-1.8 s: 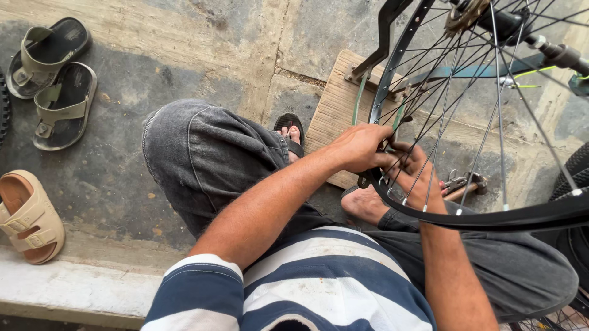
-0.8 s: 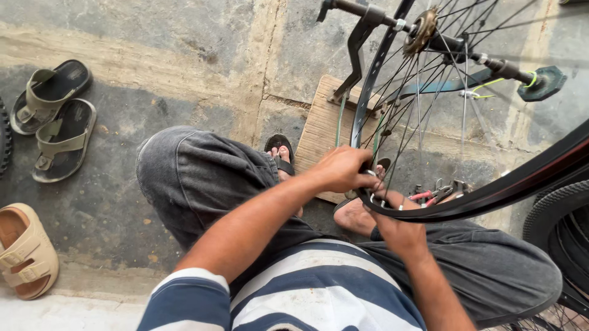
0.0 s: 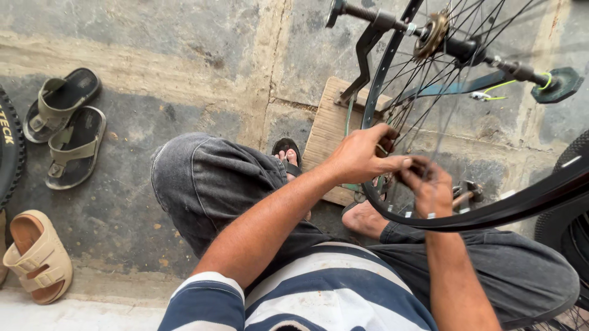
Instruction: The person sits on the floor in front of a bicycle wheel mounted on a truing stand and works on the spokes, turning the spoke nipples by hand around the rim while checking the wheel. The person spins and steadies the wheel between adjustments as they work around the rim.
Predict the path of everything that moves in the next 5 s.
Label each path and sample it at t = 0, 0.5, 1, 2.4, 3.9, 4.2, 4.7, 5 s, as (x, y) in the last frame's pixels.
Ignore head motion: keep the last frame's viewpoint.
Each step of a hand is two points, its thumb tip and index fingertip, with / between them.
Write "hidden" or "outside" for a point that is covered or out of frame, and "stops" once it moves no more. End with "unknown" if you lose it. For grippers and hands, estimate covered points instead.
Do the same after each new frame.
black spoked bicycle wheel: (474, 74) (488, 46) (451, 52) (455, 55) (465, 80) (466, 79) (515, 92) (498, 92)
round silver spoke wrench: (405, 171) hidden hidden hidden (382, 178) (372, 168) (378, 166) (381, 165)
left hand: (408, 163)/(392, 133) (390, 155)/(382, 127) (378, 153)/(382, 150) (378, 156)/(371, 151) (384, 185)/(386, 173) (377, 172)/(369, 150) (460, 218)/(449, 183) (415, 203)/(414, 187)
right hand: (402, 169)/(403, 158) (382, 166)/(377, 153) (367, 164)/(365, 154) (372, 169)/(372, 157) (385, 195)/(386, 182) (378, 172)/(375, 158) (381, 173)/(388, 155) (379, 175)/(384, 156)

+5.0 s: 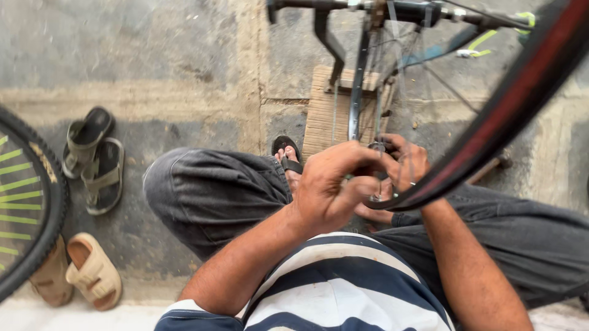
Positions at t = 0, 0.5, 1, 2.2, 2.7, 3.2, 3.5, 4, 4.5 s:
black spoked bicycle wheel: (442, 51) (433, 47) (443, 50) (433, 50) (424, 50) (447, 52) (449, 52) (438, 55) (446, 56)
round silver spoke wrench: (378, 147) (374, 164) (374, 155) (377, 140) (368, 149) (365, 146) (376, 138) (368, 147) (364, 146)
left hand: (376, 184)/(380, 167) (360, 193)/(357, 187) (356, 188)/(354, 186) (369, 198)/(354, 196) (373, 198)/(360, 192) (230, 178)/(257, 183) (192, 150)/(207, 146) (382, 219)/(365, 196) (372, 211)/(374, 188)
right hand: (377, 157)/(380, 137) (381, 167)/(378, 152) (357, 159)/(389, 159) (377, 141)/(378, 131) (363, 150)/(370, 142) (367, 151)/(366, 133) (374, 143)/(375, 131) (352, 152)/(386, 147) (354, 155)/(370, 147)

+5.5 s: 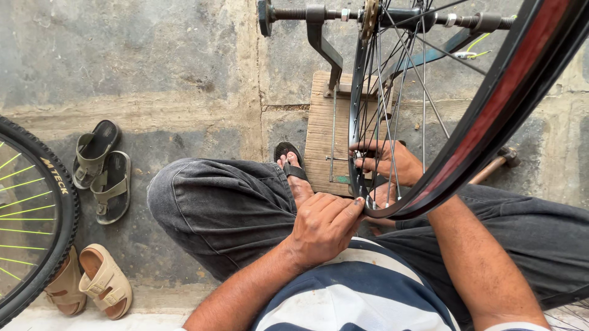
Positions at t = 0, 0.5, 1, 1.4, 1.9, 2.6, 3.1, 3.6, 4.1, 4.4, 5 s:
black spoked bicycle wheel: (433, 55) (433, 58) (432, 57) (430, 59) (430, 52) (431, 55) (431, 56) (432, 57) (424, 56) (434, 45) outside
round silver spoke wrench: (359, 153) (358, 153) (361, 151) (402, 144) (411, 141) (409, 138) (410, 140) (407, 141) (389, 152) (376, 151) hidden
left hand: (360, 217)/(362, 199) (360, 216)/(361, 198) (370, 223)/(363, 199) (399, 222)/(388, 198) (359, 205)/(356, 191) (359, 204)/(358, 190) (359, 206)/(358, 190) (359, 207)/(358, 191) (362, 191)/(359, 171) (370, 121)/(367, 109) (378, 158)/(375, 139)
right hand: (359, 164)/(352, 150) (356, 161)/(355, 152) (364, 156)/(364, 147) (405, 148)/(406, 134) (413, 142)/(412, 130) (410, 140)/(410, 128) (409, 142)/(418, 130) (407, 143)/(412, 134) (391, 155)/(392, 140) (381, 154)/(375, 139) (373, 162)/(370, 140)

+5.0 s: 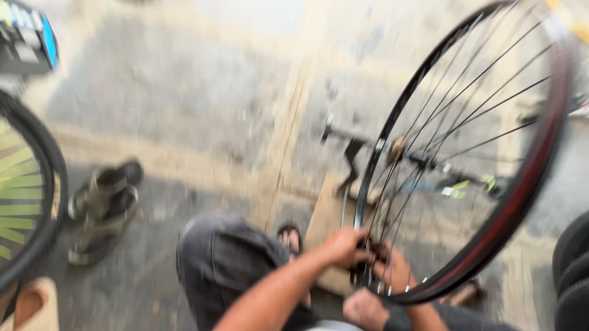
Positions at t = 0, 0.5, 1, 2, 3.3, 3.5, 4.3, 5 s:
black spoked bicycle wheel: (451, 156) (432, 159) (432, 178) (435, 181) (439, 180) (442, 172) (439, 166) (429, 186)
round silver spoke wrench: hidden hidden (391, 253) (371, 259) (378, 259) hidden hidden (393, 258)
left hand: (372, 259)/(371, 241) (369, 252)/(360, 234) (386, 242)/(378, 219) (388, 246)/(379, 223) (375, 268)/(372, 252) (376, 268)/(369, 249) (403, 233)/(396, 230) (359, 300)/(362, 281)
right hand: (368, 261)/(367, 240) (366, 257)/(362, 234) (384, 253)/(384, 244) (381, 263)/(375, 254) (383, 267)/(384, 254) (385, 261)/(381, 252) (374, 249)/(378, 238) (399, 256)/(402, 249)

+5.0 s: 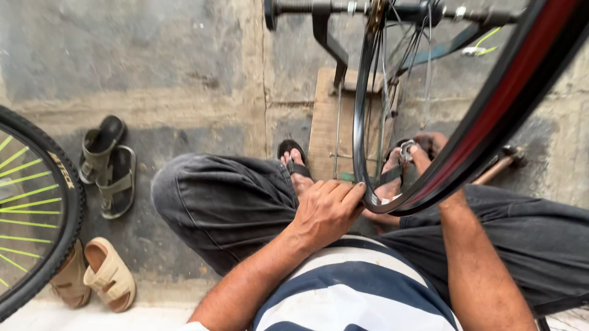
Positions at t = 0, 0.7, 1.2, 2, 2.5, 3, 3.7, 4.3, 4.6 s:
black spoked bicycle wheel: (437, 51) (433, 61) (434, 59) (435, 56) (434, 57) (440, 54) (432, 56) (435, 55) (449, 47)
round silver spoke wrench: (408, 150) (409, 151) (407, 152) (408, 151) (404, 152) (390, 159) hidden hidden (386, 147)
left hand: (362, 206)/(362, 187) (361, 205)/(361, 187) (361, 205)/(361, 190) (391, 223)/(377, 202) (385, 224)/(374, 201) (386, 143)/(374, 111) (393, 144)/(380, 113) (394, 143)/(381, 113) (376, 127)/(375, 114)
right hand: (413, 147)/(417, 138) (414, 151)/(417, 142) (411, 149)/(415, 141) (411, 147)/(413, 139) (410, 149)/(412, 142) (390, 155)/(389, 147) (381, 158)/(375, 150) (378, 157)/(385, 154) (390, 151)/(387, 134)

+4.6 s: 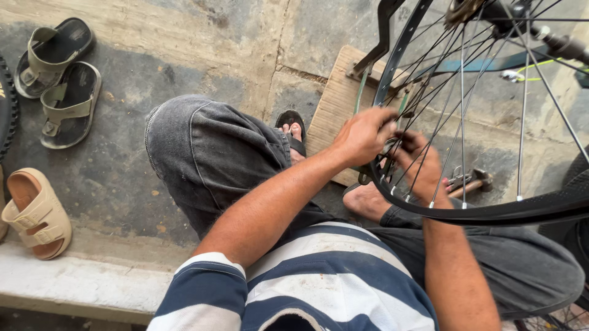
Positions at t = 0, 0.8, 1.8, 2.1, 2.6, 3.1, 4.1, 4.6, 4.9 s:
black spoked bicycle wheel: (497, 64) (481, 27) (527, 24) (585, 21) (487, 62) (497, 66) (486, 71) (501, 69) (495, 68)
round silver spoke wrench: (391, 145) hidden hidden hidden (415, 138) (415, 137) (411, 138) stops
left hand: (396, 123)/(397, 109) (373, 167)/(382, 156) (432, 135)/(424, 129) (470, 205)/(464, 180) (366, 197)/(371, 183) (377, 201)/(384, 184) (370, 191)/(373, 180) (381, 210)/(391, 192) (372, 208)/(384, 192)
right hand: (394, 150)/(395, 133) (386, 159)/(387, 152) (375, 140)/(386, 121) (400, 148)/(403, 145) (409, 142)/(422, 130) (410, 143)/(421, 132) (406, 143)/(416, 132) stops

